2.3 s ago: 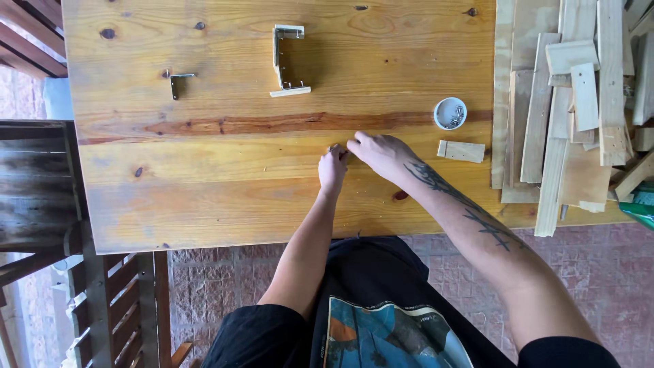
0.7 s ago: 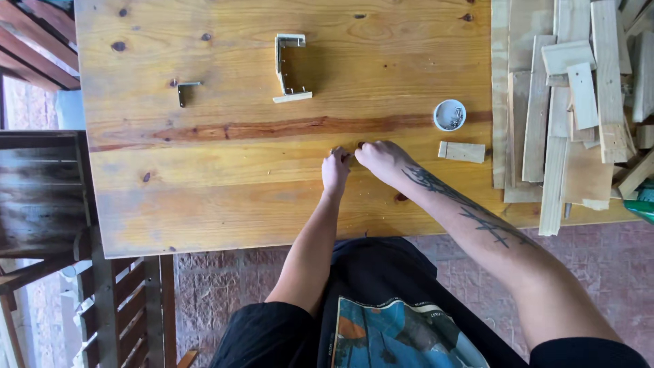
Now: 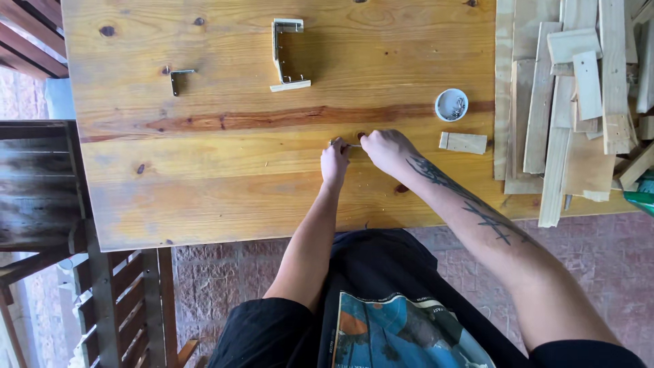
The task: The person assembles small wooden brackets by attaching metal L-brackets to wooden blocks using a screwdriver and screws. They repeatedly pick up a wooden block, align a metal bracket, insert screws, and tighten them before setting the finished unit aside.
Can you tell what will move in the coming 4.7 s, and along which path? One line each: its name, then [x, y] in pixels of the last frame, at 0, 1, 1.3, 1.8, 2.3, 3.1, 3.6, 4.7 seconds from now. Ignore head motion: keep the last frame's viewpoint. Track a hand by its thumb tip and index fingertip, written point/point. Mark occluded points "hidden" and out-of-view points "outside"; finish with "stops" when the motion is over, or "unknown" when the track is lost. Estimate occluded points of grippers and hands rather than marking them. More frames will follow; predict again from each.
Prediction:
screwdriver with black and green handle: [359, 146] [418, 171] stops
small square wooden block: [336, 144] [333, 157] [334, 159] stops
small metal screw: hidden hidden hidden hidden [366, 158] [345, 157] [344, 154] hidden
left hand: [349, 148]/[346, 148] [341, 173]/[341, 163] [341, 178]/[336, 165] [339, 177]/[327, 145] [341, 175]/[341, 147] [340, 174]/[340, 147] [342, 174]/[335, 142] [342, 158]/[342, 153]
right hand: [374, 147]/[369, 144] [416, 169]/[428, 175] [444, 111]/[442, 116] [447, 112]/[448, 117] [368, 159]/[365, 156] [344, 159]/[344, 160] [344, 156]/[343, 156] [414, 187]/[427, 185]

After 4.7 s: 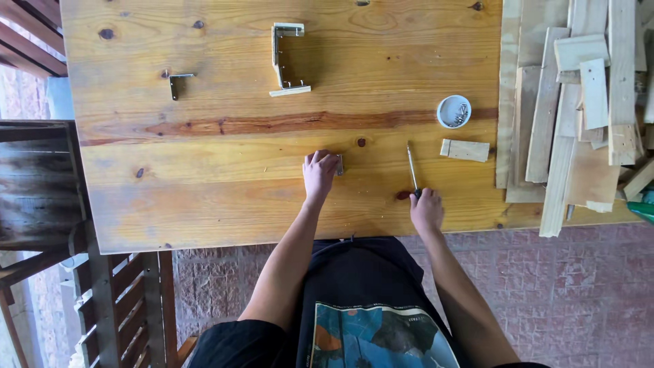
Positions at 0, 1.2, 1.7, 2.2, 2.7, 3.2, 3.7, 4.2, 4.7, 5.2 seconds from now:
screwdriver with black and green handle: [414, 178] [353, 166] [346, 162] stops
right hand: [411, 195]/[424, 193] [367, 170]/[362, 172] [367, 161]/[364, 167] [367, 163]/[365, 168] [370, 161]/[367, 166] [362, 162]/[359, 168] [357, 161]/[360, 168] [355, 163]/[352, 162] [360, 165]/[359, 167] [357, 166]/[355, 170]

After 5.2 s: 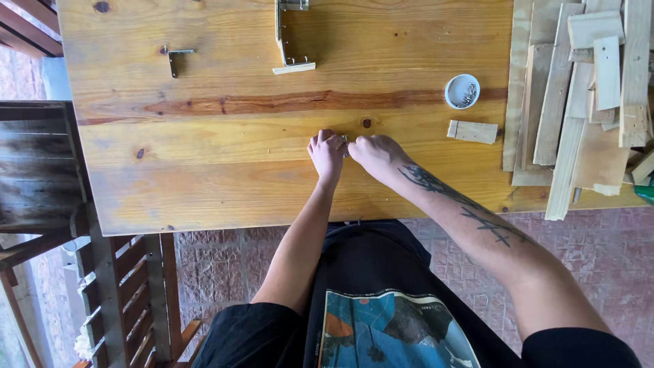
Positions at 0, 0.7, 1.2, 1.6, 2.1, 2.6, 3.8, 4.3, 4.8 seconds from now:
screwdriver with black and green handle: [351, 145] [351, 143] [353, 144] [354, 144] [353, 146] [351, 148] [415, 164] stops
small square wooden block: [342, 146] [342, 146] [342, 146] [344, 146] [344, 146] [343, 146] [317, 150] stops
metal L-bracket: [345, 147] [347, 149] [345, 147] [348, 147] [348, 147] [347, 148] [321, 156] stops
left hand: [347, 146]/[342, 143] [348, 145]/[341, 143] [346, 145]/[341, 142] [348, 146]/[342, 143] [341, 145]/[339, 144] [346, 145]/[341, 144] [324, 161]/[318, 150] [401, 180]/[402, 177] [449, 144]/[470, 118]
right hand: [363, 150]/[361, 154] [364, 144]/[366, 149] [362, 148]/[363, 151] [369, 149]/[369, 152] [366, 157]/[352, 148] [363, 154]/[364, 159] [416, 180]/[427, 178] [446, 170]/[462, 169] [483, 148]/[490, 126]

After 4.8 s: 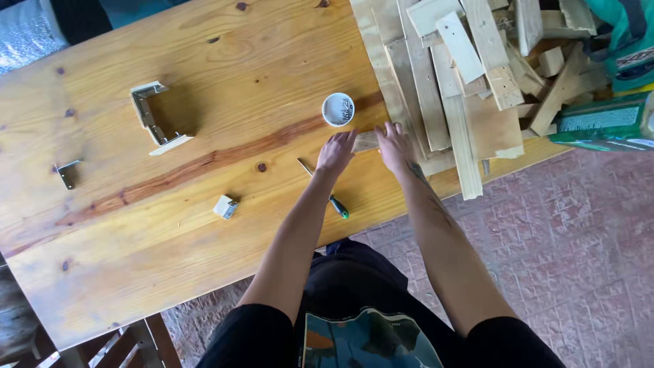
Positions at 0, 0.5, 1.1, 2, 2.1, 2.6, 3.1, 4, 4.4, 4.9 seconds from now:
small square wooden block: [224, 206] [224, 206] [224, 206] [220, 205] [219, 205] [238, 184] stops
metal L-bracket: [230, 210] [230, 210] [231, 208] [231, 207] [231, 206] [251, 186] stops
rectangular wooden block: [368, 141] [329, 164] [265, 174] [251, 180] [251, 180] [255, 178] stops
left hand: [352, 156]/[356, 128] [315, 178]/[318, 150] [254, 194]/[248, 166] [230, 208]/[217, 206] [228, 209]/[214, 204] [242, 192]/[230, 179] [241, 195]/[231, 184] [272, 208]/[258, 188] [270, 205]/[261, 186] [265, 207]/[253, 186]
right hand: [382, 150]/[378, 129] [344, 171]/[340, 154] [277, 179]/[269, 164] [233, 199]/[234, 201] [233, 199]/[233, 200] [259, 186]/[259, 182] [260, 186]/[261, 181] [268, 183]/[269, 181] [266, 182]/[267, 182] [264, 183]/[262, 180]

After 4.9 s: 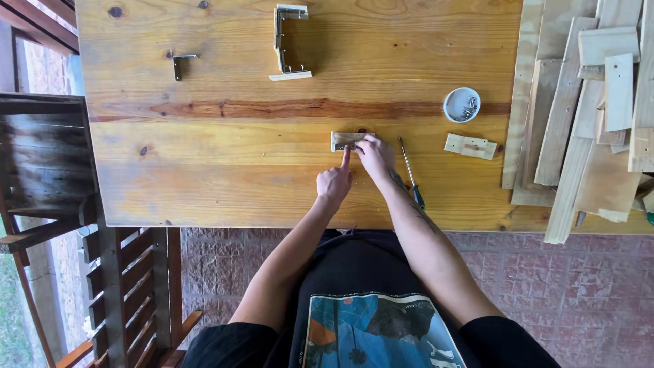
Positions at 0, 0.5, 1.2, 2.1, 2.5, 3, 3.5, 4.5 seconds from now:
left hand: [351, 173]/[348, 148] [339, 172]/[326, 149] [343, 172]/[330, 143] [353, 168]/[352, 148] stops
right hand: [356, 149]/[354, 146] [356, 149]/[354, 146] [356, 149]/[355, 145] [356, 149]/[355, 146] [358, 148]/[355, 147] [470, 102]/[468, 100] [471, 108]/[466, 109] [361, 148]/[360, 147]

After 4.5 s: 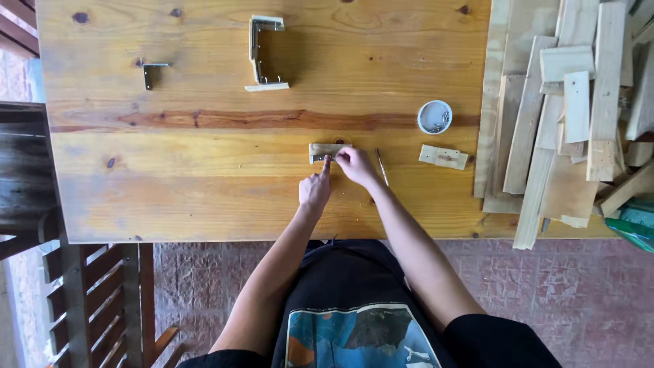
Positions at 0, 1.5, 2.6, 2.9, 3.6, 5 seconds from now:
screwdriver with black and green handle: [383, 170] [383, 170] [372, 180] [363, 175] [348, 161] [334, 159]
left hand: [325, 179]/[329, 157] [334, 171]/[329, 161] [329, 159]/[330, 156] stops
right hand: [336, 158]/[336, 156] [331, 157]/[332, 157] [380, 192]/[384, 181] [373, 182]/[370, 174] [362, 166]/[360, 166] [347, 160]/[350, 163]

